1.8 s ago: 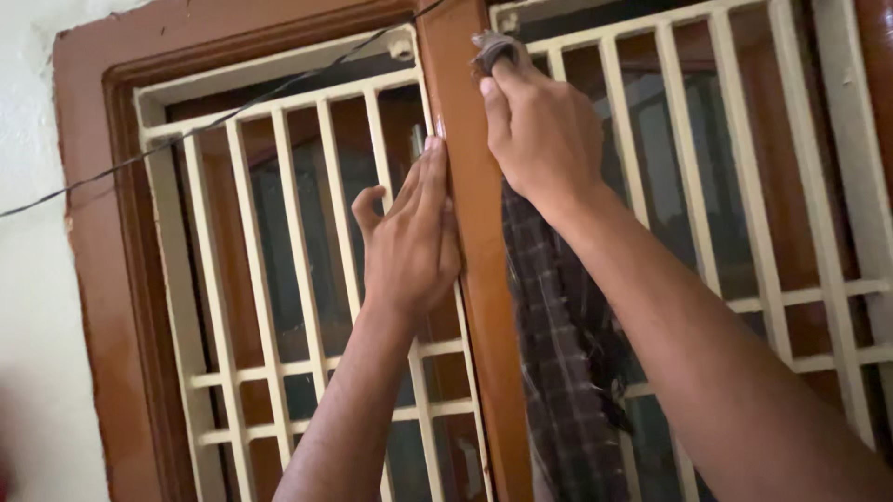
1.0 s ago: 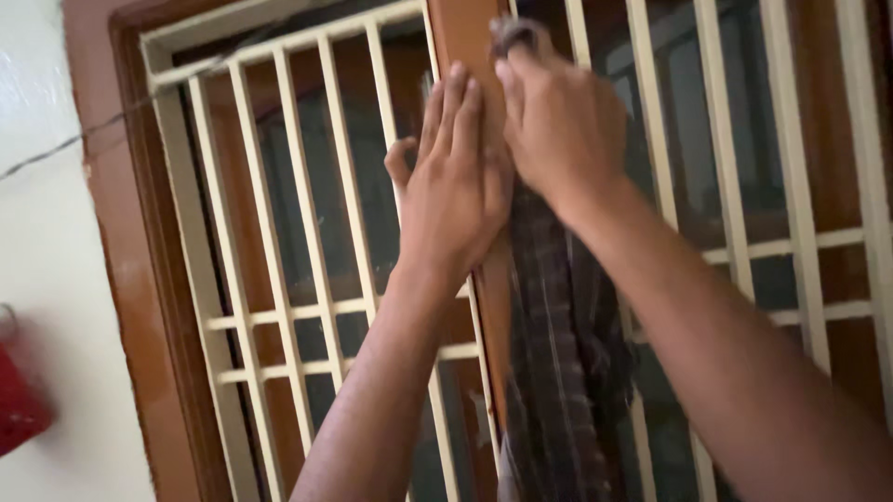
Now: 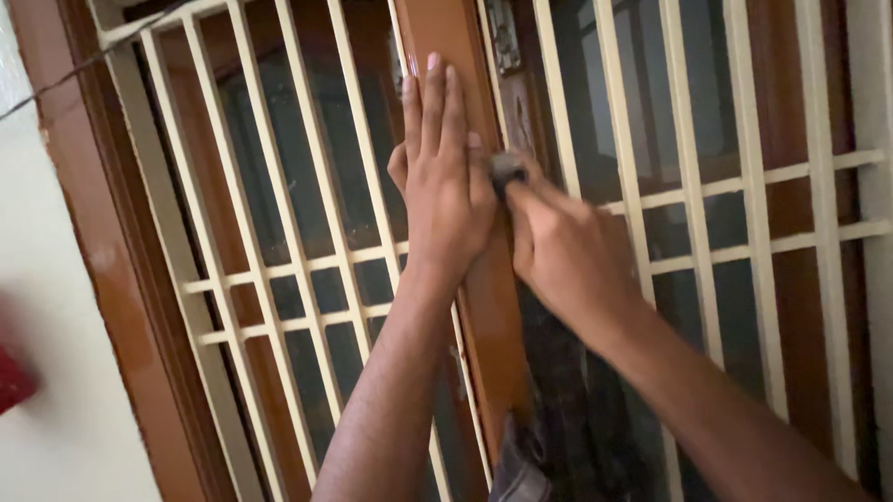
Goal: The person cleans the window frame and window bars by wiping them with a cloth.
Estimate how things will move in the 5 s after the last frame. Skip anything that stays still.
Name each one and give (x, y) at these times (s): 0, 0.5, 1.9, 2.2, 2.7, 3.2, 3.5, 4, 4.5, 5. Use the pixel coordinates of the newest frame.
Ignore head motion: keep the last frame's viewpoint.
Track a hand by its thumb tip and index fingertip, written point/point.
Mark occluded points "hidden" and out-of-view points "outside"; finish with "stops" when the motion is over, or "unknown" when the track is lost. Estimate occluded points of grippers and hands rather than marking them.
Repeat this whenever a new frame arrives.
dark checked cloth: (572, 390) (572, 421) (569, 461) (601, 498) outside outside outside (578, 409) outside outside
left hand: (469, 136)/(448, 70) (469, 178)/(452, 120) (488, 187)/(474, 165) (485, 202)/(474, 151) (488, 283)/(480, 237) (481, 289)/(474, 235) (479, 315)/(440, 248) (458, 313)/(423, 249) (468, 324)/(456, 265) (508, 339)/(473, 284)
right hand: (521, 205)/(515, 192) (526, 240)/(517, 224) (537, 279)/(529, 273) (546, 315)/(540, 307) (541, 351)/(528, 311) (523, 366)/(531, 334) (501, 365)/(483, 314) (458, 231)/(458, 189) (523, 455)/(509, 416) outside

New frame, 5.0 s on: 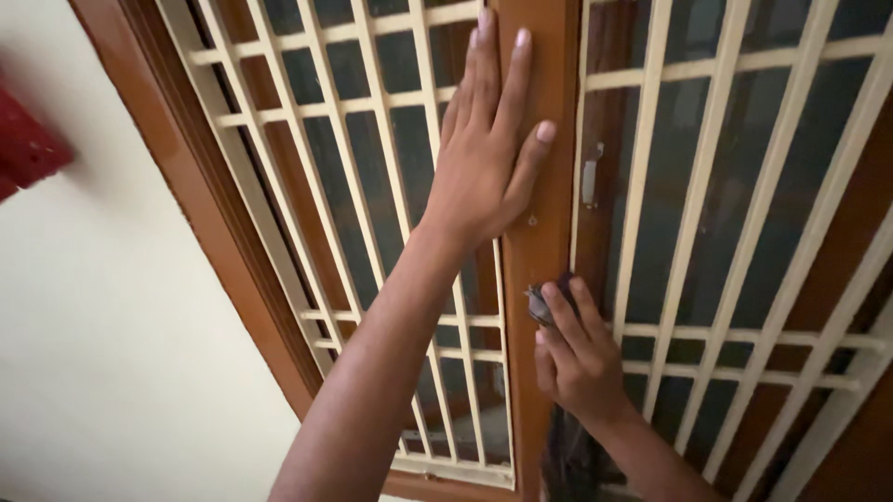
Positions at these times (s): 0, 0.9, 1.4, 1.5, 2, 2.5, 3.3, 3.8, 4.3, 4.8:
dark checked cloth: (569, 439) (550, 445) (555, 463) (556, 464) (556, 456) (572, 460) (555, 424) (576, 347) (576, 361) (591, 342)
left hand: (544, 125)/(515, 51) (559, 126)/(565, 50) (558, 126)/(563, 52) (556, 125)/(561, 55) (557, 129)/(559, 56) (559, 131)/(564, 53) (556, 58)/outside (557, 55)/outside (553, 56)/outside (548, 58)/outside
right hand: (544, 334)/(540, 313) (516, 288)/(517, 258) (516, 347)/(515, 323) (531, 356)/(529, 335) (550, 327)/(538, 317) (541, 327)/(541, 313) (551, 299)/(544, 290) (572, 176)/(569, 155) (565, 202)/(557, 199) (574, 179)/(571, 166)

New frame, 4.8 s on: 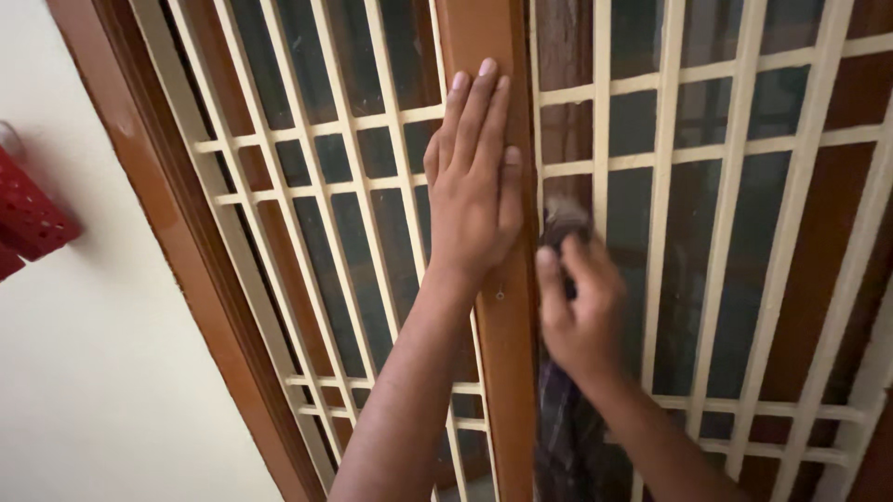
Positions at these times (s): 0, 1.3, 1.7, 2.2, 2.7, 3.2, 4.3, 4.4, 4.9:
dark checked cloth: (564, 411) (591, 193) (618, 90) outside outside outside outside outside outside
left hand: (506, 148)/(500, 79) outside outside outside outside outside outside outside outside
right hand: (540, 250)/(539, 237) outside outside outside outside outside outside outside outside

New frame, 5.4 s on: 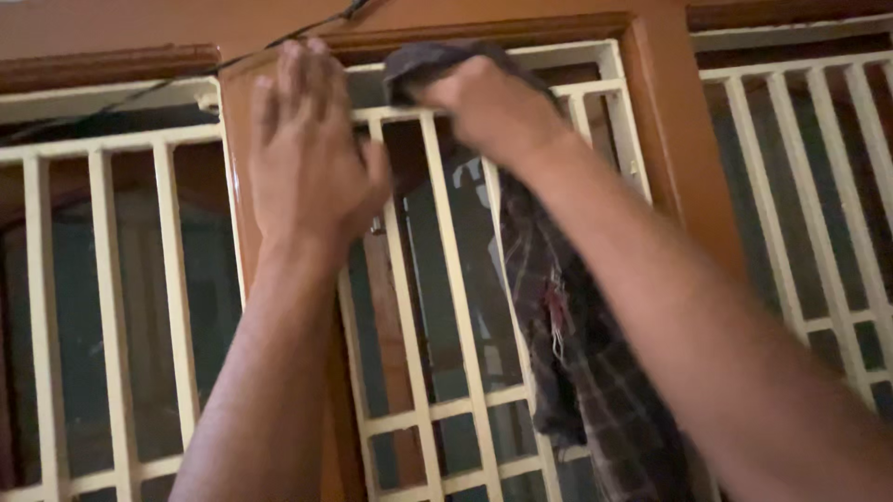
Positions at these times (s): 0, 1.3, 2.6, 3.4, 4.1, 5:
dark checked cloth: (579, 307) (592, 310) (577, 301) (484, 329) (533, 310) (628, 294)
left hand: (367, 151)/(335, 65) (324, 207)/(270, 112) (318, 201)/(304, 140) (321, 200)/(303, 136) (327, 209)/(304, 142) (324, 207)/(306, 143)
right hand: (459, 104)/(412, 102) (522, 89)/(519, 55) (528, 82)/(531, 70) (342, 106)/(331, 90) (461, 89)/(465, 77) (562, 72)/(597, 47)

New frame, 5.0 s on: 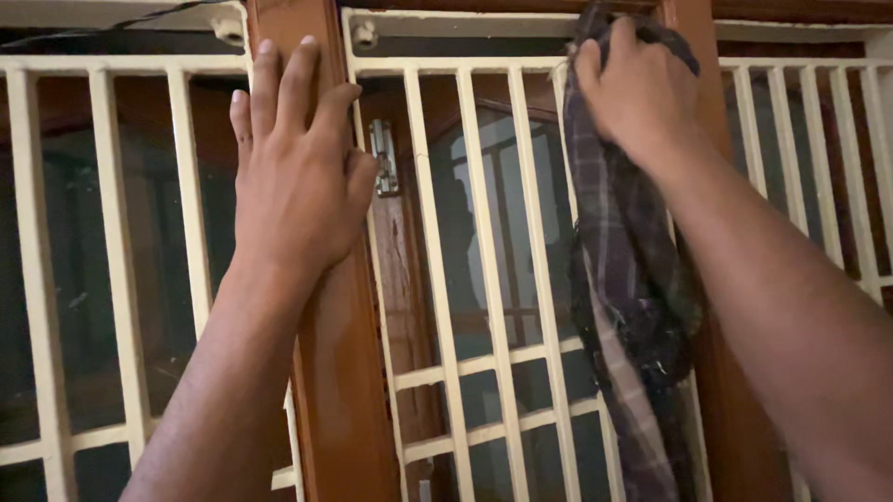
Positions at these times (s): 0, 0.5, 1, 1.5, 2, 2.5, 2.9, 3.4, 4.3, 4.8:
dark checked cloth: (631, 265) (605, 263) (512, 127) (465, 279) (637, 275) (657, 283) (669, 289) (678, 293) (689, 295) (687, 297)
left hand: (359, 158)/(344, 89) (355, 156)/(340, 85) (365, 157)/(345, 83) (362, 160)/(344, 86) (358, 157)/(337, 81) (360, 159)/(339, 83) (359, 158)/(346, 86) (366, 159)/(342, 87) (397, 173)/(373, 64) (380, 179)/(362, 76)
right hand: (591, 45)/(623, 25) (558, 20)/(583, 38) (394, 42)/(408, 46) (415, 45)/(414, 32) (596, 46)/(594, 36) (608, 46)/(618, 43) (618, 78)/(630, 45) (634, 90)/(648, 58) (647, 115)/(655, 87) (636, 104)/(655, 82)

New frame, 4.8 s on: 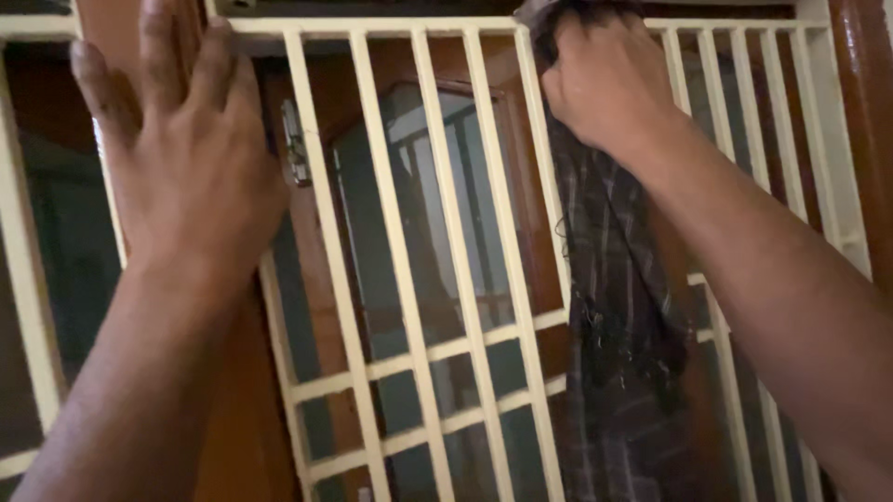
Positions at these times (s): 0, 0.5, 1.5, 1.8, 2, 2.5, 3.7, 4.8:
dark checked cloth: (621, 272) (630, 317) (667, 343) (672, 362) (664, 330) (668, 339) (661, 322) (645, 293)
left hand: (272, 159)/(229, 36) (229, 165)/(220, 80) (257, 157)/(233, 111) (238, 159)/(227, 108) (227, 154)/(223, 106) (210, 162)/(223, 103) (222, 157)/(225, 106) (224, 163)/(234, 134)
right hand: (559, 67)/(577, 43) (577, 130)/(582, 101) (600, 163)/(604, 138) (587, 187)/(606, 168) (584, 139)/(601, 126) (586, 169)/(608, 151) (583, 147)/(599, 127) (570, 82)/(592, 76)

